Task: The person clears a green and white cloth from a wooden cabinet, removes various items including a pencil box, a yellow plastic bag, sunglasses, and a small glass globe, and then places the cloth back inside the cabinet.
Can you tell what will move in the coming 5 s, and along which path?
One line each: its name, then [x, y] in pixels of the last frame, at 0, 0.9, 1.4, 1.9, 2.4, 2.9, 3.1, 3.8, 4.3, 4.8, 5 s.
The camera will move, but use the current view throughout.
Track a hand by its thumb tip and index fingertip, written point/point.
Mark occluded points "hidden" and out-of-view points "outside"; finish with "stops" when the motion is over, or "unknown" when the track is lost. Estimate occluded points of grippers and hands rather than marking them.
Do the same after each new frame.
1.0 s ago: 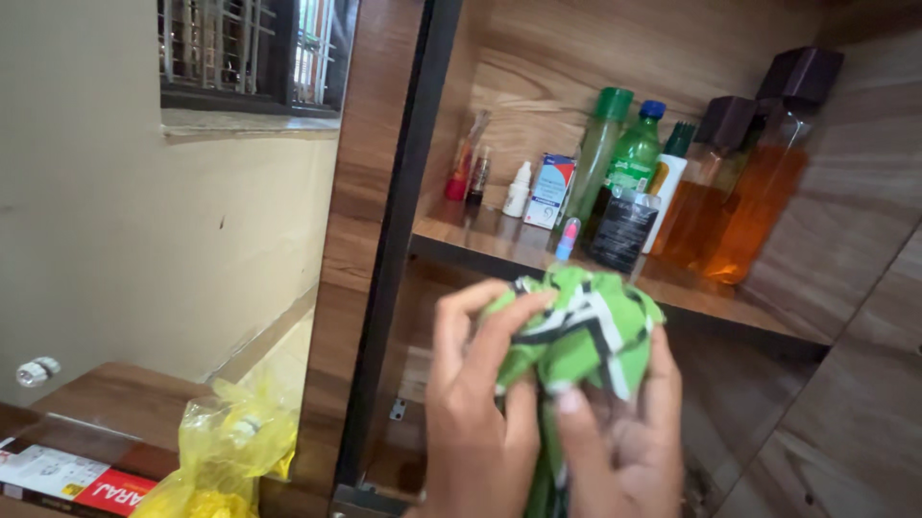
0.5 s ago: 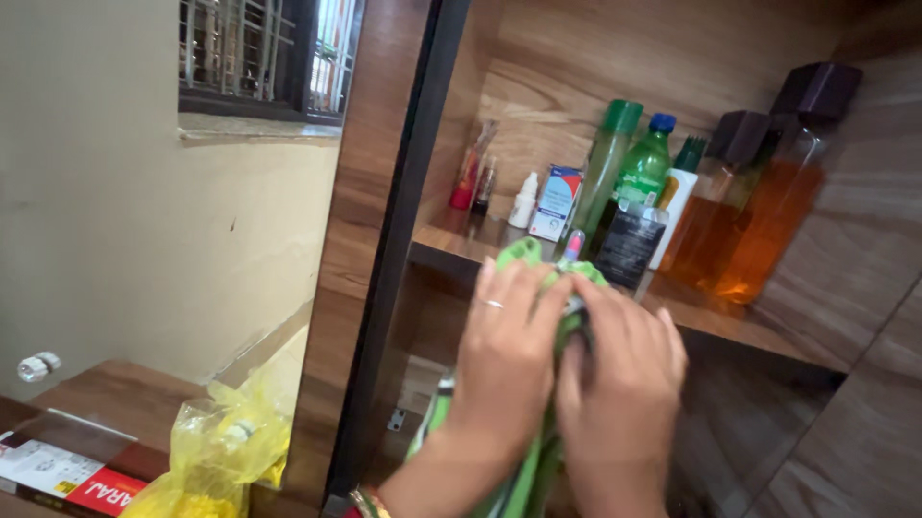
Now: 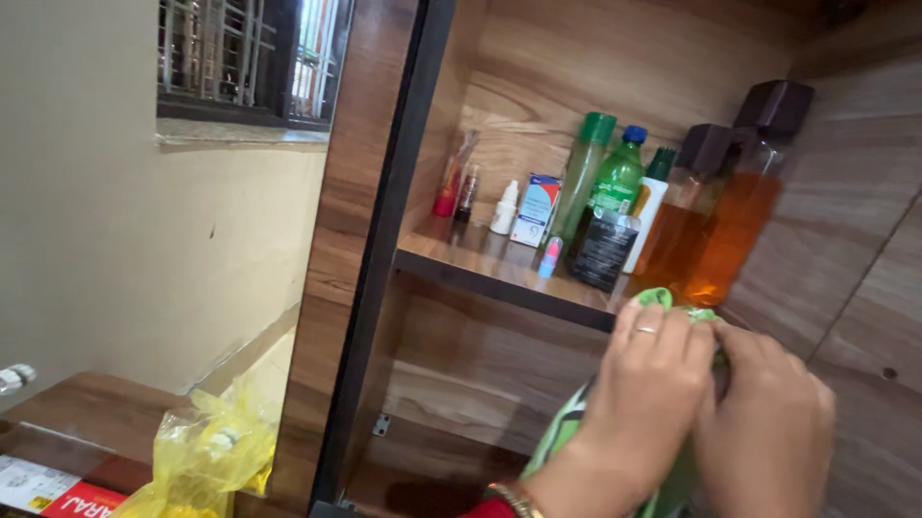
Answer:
green and white patterned cloth: [655, 396] [536, 392] [471, 383] [580, 419] [730, 470] [733, 479] [731, 487] [711, 478] [589, 409] [490, 396] [504, 397]
left hand: [702, 364]/[703, 322] [558, 319]/[572, 269] [484, 317]/[482, 260] [615, 359]/[616, 294] [757, 390]/[760, 333] [781, 372]/[775, 344] [778, 378]/[772, 344] [756, 360]/[754, 342] [615, 342]/[629, 308] [486, 316]/[486, 295] [484, 301]/[479, 286]
right hand: [707, 364]/[714, 325] [576, 332]/[590, 279] [505, 328]/[500, 277] [625, 373]/[635, 307] [798, 385]/[802, 320] [812, 332]/[793, 325] [817, 347]/[810, 332] [756, 327]/[765, 312] [605, 356]/[633, 303] [515, 310]/[514, 284] [507, 287]/[509, 281]

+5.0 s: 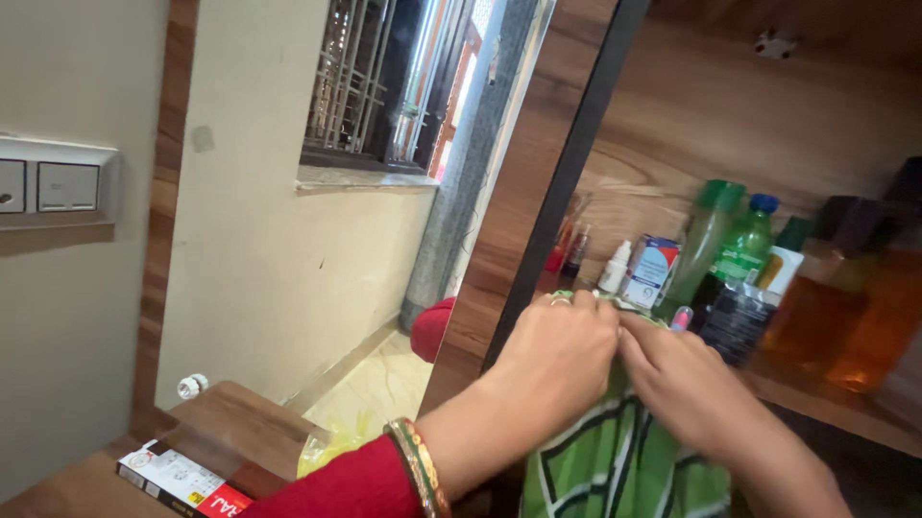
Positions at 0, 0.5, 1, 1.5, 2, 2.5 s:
green and white patterned cloth: [612, 432] [606, 412] [608, 438] [610, 457] [743, 478] [798, 476]
left hand: [599, 338]/[592, 323] [585, 334]/[570, 326] [577, 363]/[578, 281] [622, 386]/[605, 340] [764, 402]/[726, 373] [846, 388]/[801, 383]
right hand: [621, 327]/[617, 322] [572, 299]/[550, 297] [583, 300]/[573, 287] [652, 368]/[640, 325] [773, 376]/[755, 358] [844, 376]/[827, 368]

